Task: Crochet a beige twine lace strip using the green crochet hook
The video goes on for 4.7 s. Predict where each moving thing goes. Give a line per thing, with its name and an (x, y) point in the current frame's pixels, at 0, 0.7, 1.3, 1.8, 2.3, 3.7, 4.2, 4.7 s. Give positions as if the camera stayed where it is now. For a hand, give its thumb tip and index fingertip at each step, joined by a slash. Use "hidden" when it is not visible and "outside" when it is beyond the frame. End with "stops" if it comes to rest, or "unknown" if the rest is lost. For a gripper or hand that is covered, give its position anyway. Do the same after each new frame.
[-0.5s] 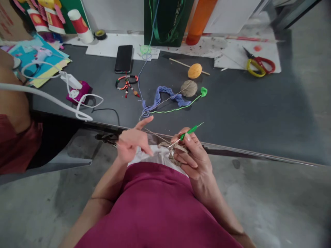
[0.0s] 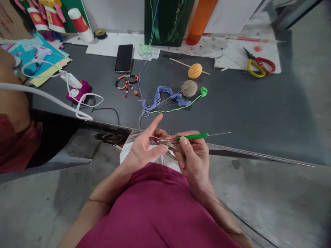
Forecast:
green crochet hook: (192, 137) (184, 157) (203, 142) (189, 142) (183, 145) (194, 138) (194, 139) (186, 138)
beige twine lace strip: (172, 148) (169, 145) (170, 149) (170, 149) (165, 146) (164, 158) (165, 162) (165, 150)
left hand: (166, 144)/(163, 113) (171, 146)/(161, 115) (166, 148)/(169, 124) (172, 151)/(172, 126) (167, 143)/(164, 121) (164, 153)/(171, 132) (162, 157)/(176, 137) (169, 153)/(173, 128)
right hand: (181, 135)/(178, 138) (169, 148)/(170, 145) (188, 141)/(185, 141) (176, 140)/(174, 141) (170, 142)/(170, 140) (181, 138)/(179, 140) (182, 140)/(180, 142) (177, 139)/(175, 142)

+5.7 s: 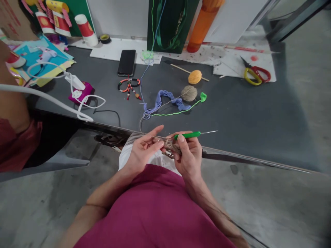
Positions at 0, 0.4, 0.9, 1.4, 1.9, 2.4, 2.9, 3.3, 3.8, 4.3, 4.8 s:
green crochet hook: (188, 136) (185, 137) (185, 138) (190, 144) (193, 145) (196, 152) (202, 141) (200, 137) (199, 137) (198, 139) (199, 141)
beige twine lace strip: (170, 147) (169, 148) (168, 149) (170, 154) (171, 150) (173, 149) (177, 152) stops
left hand: (166, 142)/(165, 127) (165, 145)/(157, 121) (162, 144)/(158, 122) (168, 153)/(159, 120) (166, 149)/(158, 121) (170, 151)/(164, 124) (166, 151)/(166, 130) (166, 151)/(166, 131) (166, 152)/(166, 130) (165, 152)/(165, 130) (165, 154)/(165, 133)
right hand: (178, 134)/(175, 136) (175, 134)/(172, 136) (172, 138)/(171, 139) (173, 144)/(173, 143) (176, 143)/(177, 141) (178, 146)/(184, 148) (190, 141)/(189, 142) (190, 137)/(187, 141) (189, 137)/(186, 141) (186, 140)/(184, 142) (186, 142)/(184, 143)

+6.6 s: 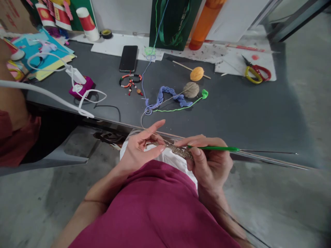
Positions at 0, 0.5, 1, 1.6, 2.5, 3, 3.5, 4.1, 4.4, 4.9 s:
green crochet hook: (213, 148) (211, 149) (211, 153) (205, 152) (191, 172) (194, 160) (202, 154) (208, 151) (207, 155) (203, 157)
beige twine lace strip: (179, 152) (179, 152) (178, 152) (177, 150) (170, 147) (171, 148) (174, 150) stops
left hand: (165, 148)/(165, 121) (165, 147)/(164, 121) (164, 147)/(164, 122) (162, 145)/(169, 124) (166, 145)/(154, 114) (168, 146)/(154, 114) (167, 145)/(157, 117) (166, 144)/(157, 117) (165, 144)/(155, 116) (164, 144)/(154, 117)
right hand: (191, 146)/(192, 148) (189, 147)/(188, 148) (185, 151)/(185, 150) (182, 149)/(179, 148) (175, 156)/(173, 153) (176, 153)/(176, 150) (183, 149)/(182, 147) (188, 147)/(189, 148) (187, 150)/(186, 149) (180, 150)/(178, 149)

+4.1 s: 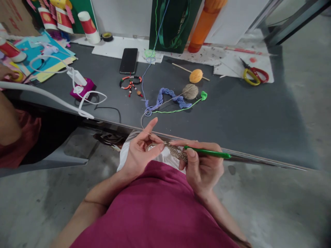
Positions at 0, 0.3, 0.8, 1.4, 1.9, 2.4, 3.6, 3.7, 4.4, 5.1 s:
green crochet hook: (207, 152) (206, 156) (202, 157) (200, 151) (193, 160) (193, 177) (203, 148) (201, 143) (182, 157) (202, 142)
beige twine lace strip: (177, 153) (176, 152) (175, 152) (175, 152) (171, 151) (168, 146) (172, 154) (172, 154) (166, 146) (171, 151)
left hand: (166, 145)/(157, 118) (165, 145)/(155, 117) (163, 145)/(154, 118) (164, 145)/(156, 121) (162, 144)/(155, 123) (164, 143)/(153, 117) (165, 147)/(166, 127) (165, 148)/(167, 128) (168, 145)/(162, 124) (165, 144)/(164, 128)
right hand: (188, 147)/(188, 149) (186, 151)/(185, 150) (180, 151)/(178, 150) (179, 146)/(177, 144) (176, 153)/(173, 149) (173, 160)/(174, 155) (186, 146)/(186, 145) (188, 142)/(186, 141) (169, 149)/(169, 147) (190, 140)/(187, 141)

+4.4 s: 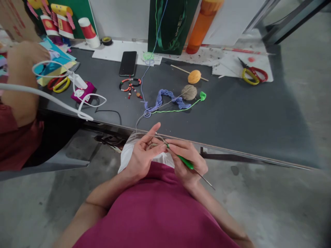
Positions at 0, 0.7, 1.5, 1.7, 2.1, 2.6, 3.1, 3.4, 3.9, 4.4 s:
green crochet hook: (181, 158) (201, 143) (185, 148) (195, 146) (199, 147) (197, 152) (194, 152) (202, 150) (186, 143) (184, 143)
beige twine lace strip: (165, 147) (171, 152) (167, 148) (168, 151) (169, 154) (171, 156) (170, 153) (169, 154) (171, 151) (169, 151)
left hand: (167, 146)/(161, 125) (164, 145)/(163, 129) (164, 145)/(161, 124) (164, 146)/(162, 126) (165, 149)/(163, 130) (168, 151)/(161, 123) (166, 148)/(161, 123) (165, 150)/(165, 128) (171, 154)/(168, 130) (165, 148)/(162, 126)
right hand: (168, 150)/(168, 148) (189, 140)/(186, 141) (172, 145)/(171, 144) (181, 144)/(179, 144) (182, 146)/(182, 144) (179, 151)/(178, 149) (178, 148)/(177, 147) (187, 147)/(185, 146) (176, 142)/(174, 143) (171, 141)/(171, 142)

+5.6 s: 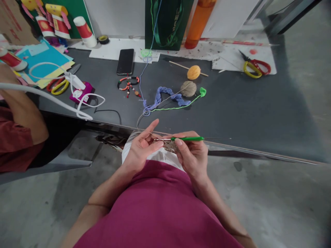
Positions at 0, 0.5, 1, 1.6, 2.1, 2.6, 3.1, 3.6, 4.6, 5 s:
green crochet hook: (187, 138) (185, 142) (183, 140) (182, 142) (190, 142) (190, 134) (184, 147) (197, 141) (198, 142) (185, 138)
beige twine lace strip: (170, 146) (168, 147) (166, 146) (168, 148) (168, 149) (169, 153) (168, 149) (169, 149) (169, 151) (170, 151)
left hand: (164, 142)/(158, 120) (166, 143)/(162, 123) (163, 142)/(158, 120) (167, 143)/(157, 118) (165, 144)/(160, 121) (164, 148)/(166, 126) (166, 144)/(160, 120) (163, 143)/(162, 125) (163, 143)/(161, 126) (168, 149)/(164, 127)
right hand: (175, 138)/(173, 139) (173, 140)/(174, 140) (173, 138)/(173, 139) (171, 142)/(172, 142) (177, 140)/(176, 140) (185, 134)/(180, 136) (169, 145)/(169, 144) (185, 140)/(182, 139) (185, 140)/(182, 141) (177, 137)/(174, 138)

